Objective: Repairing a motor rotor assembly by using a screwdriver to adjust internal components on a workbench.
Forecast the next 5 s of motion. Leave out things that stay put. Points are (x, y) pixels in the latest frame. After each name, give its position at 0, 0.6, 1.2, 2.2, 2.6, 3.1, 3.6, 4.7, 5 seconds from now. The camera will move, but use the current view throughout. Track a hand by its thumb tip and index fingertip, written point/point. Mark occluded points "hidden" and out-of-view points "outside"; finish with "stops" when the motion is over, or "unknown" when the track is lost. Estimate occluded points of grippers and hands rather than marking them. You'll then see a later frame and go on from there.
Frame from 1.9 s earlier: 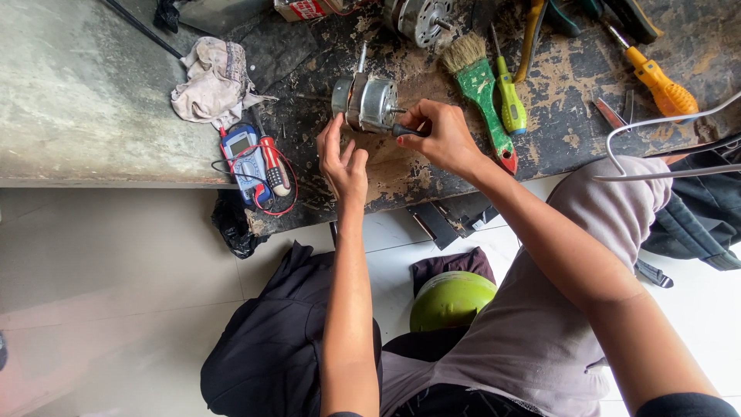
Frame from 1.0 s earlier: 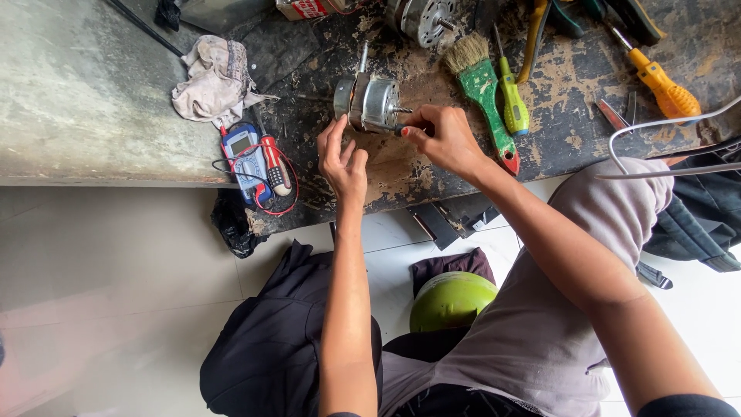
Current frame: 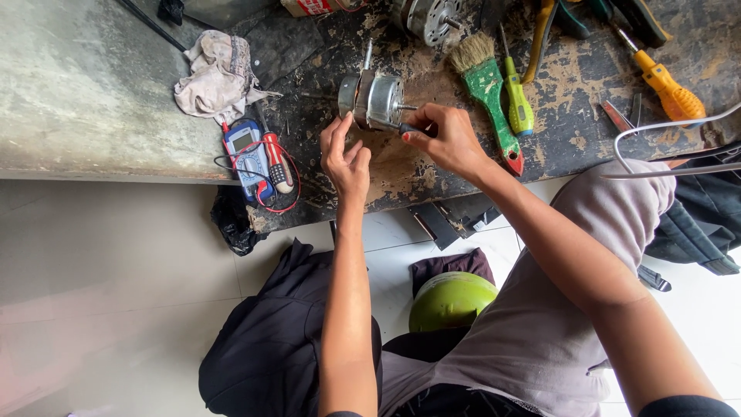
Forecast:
left hand: (362, 153)/(352, 115) (362, 153)/(351, 115) (362, 153)/(350, 114) (361, 153)/(353, 115) (361, 153)/(352, 116) (362, 154)/(353, 116) (384, 133)/(334, 107) (387, 130)/(330, 100) (384, 131)/(330, 102)

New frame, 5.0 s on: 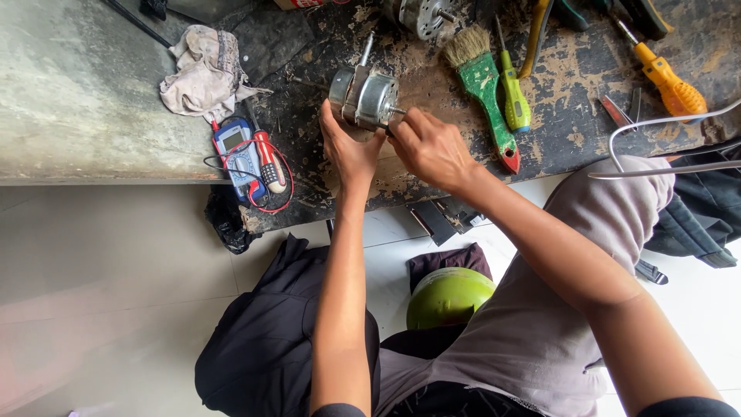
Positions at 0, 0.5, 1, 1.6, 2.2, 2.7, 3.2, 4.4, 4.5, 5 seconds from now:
silver electric motor with shaft: (362, 96) (362, 97) (361, 98) (364, 98) (364, 103) (344, 119) (340, 123) (337, 148) stops
black-handled screwdriver: (390, 132) (396, 132) (390, 132) (436, 86) (439, 83) (458, 64) (481, 46) (544, 13) (545, 16) (400, 142)
left hand: (380, 129)/(323, 99) (380, 130)/(324, 100) (381, 128)/(322, 100) (395, 107)/(327, 86) (378, 112)/(318, 75) (357, 128)/(312, 107) (352, 140)/(311, 120) (354, 178)/(299, 144) (356, 176)/(299, 145) (354, 183)/(303, 148)
right hand: (397, 135)/(396, 130) (392, 140)/(395, 129) (390, 134)/(394, 129) (440, 84)/(445, 87) (440, 84)/(446, 87) (460, 71)/(464, 68) (481, 50)/(487, 54) (531, 21)/(531, 28) (535, 20)/(535, 28) (398, 154)/(396, 140)

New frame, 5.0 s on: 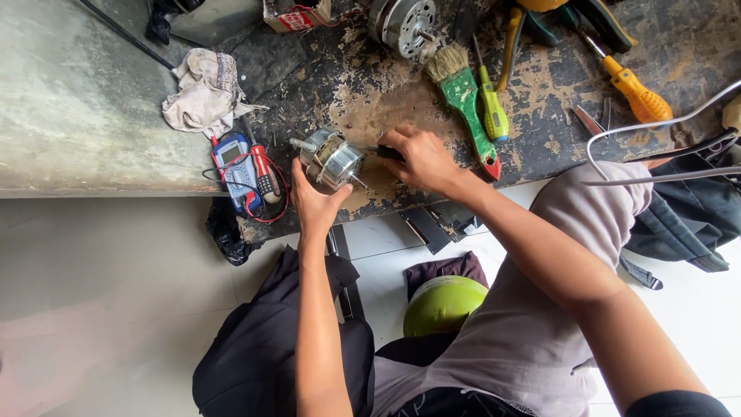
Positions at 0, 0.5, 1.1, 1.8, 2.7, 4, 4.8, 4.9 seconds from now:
black-handled screwdriver: (388, 152) (383, 142) (379, 146) (375, 160) (378, 156) (374, 167) (371, 135) (372, 136)
left hand: (346, 191)/(297, 159) (346, 190)/(296, 160) (346, 191)/(298, 161) (343, 195)/(299, 161) (281, 150)/(281, 152) (353, 185)/(351, 183) (326, 143)/(327, 141) (330, 144)/(332, 143)
right hand: (386, 163)/(384, 149) (383, 153)/(379, 141) (380, 153)/(376, 141) (377, 170)/(374, 162) (382, 164)/(376, 152) (358, 187)/(363, 188) (364, 158)/(368, 158) (364, 157)/(367, 157)

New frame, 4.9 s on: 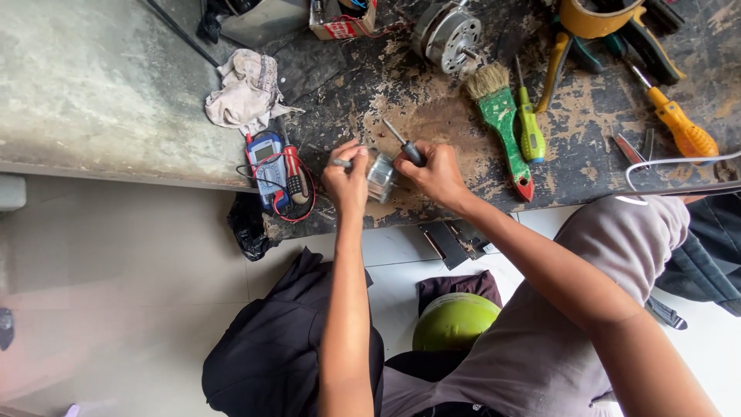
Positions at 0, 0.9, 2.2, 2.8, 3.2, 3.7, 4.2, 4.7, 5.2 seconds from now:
silver electric motor with shaft: (372, 174) (385, 183) stops
left hand: (365, 152)/(366, 151) (377, 161)/(386, 158) (358, 173)/(351, 149) (314, 164)/(309, 154) (316, 148)/(313, 147) (377, 145)/(376, 137) (380, 157)/(382, 148) stops

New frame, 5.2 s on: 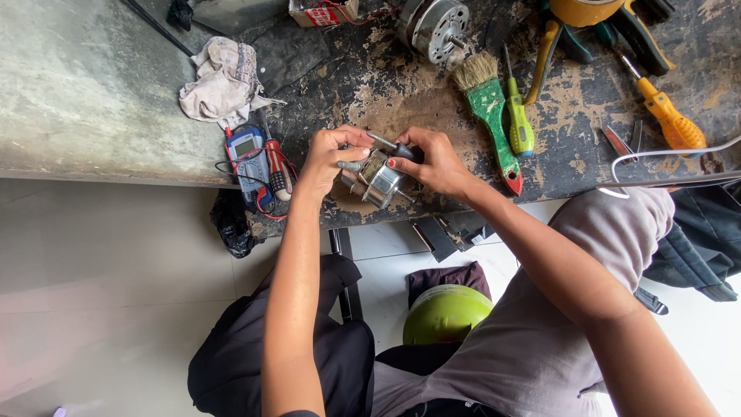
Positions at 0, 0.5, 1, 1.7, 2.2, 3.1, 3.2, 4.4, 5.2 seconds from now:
black-handled screwdriver: (398, 148) (398, 151) (399, 150) (399, 150) (398, 151) (401, 151) (400, 149) (436, 148) (428, 164)
left hand: (372, 154)/(371, 146) (373, 155)/(371, 149) (371, 150)/(368, 141) (373, 155)/(372, 148) (372, 155)/(372, 151) (373, 155)/(371, 155) (352, 161)/(371, 152) (384, 163)/(375, 153) (382, 162)/(372, 154)
right hand: (394, 167)/(399, 156) (393, 166)/(398, 155) (394, 165)/(399, 154) (395, 166)/(399, 156) (395, 166)/(400, 156) (396, 165)/(400, 154) (397, 165)/(400, 154) (438, 162)/(437, 157) (431, 176)/(427, 166)

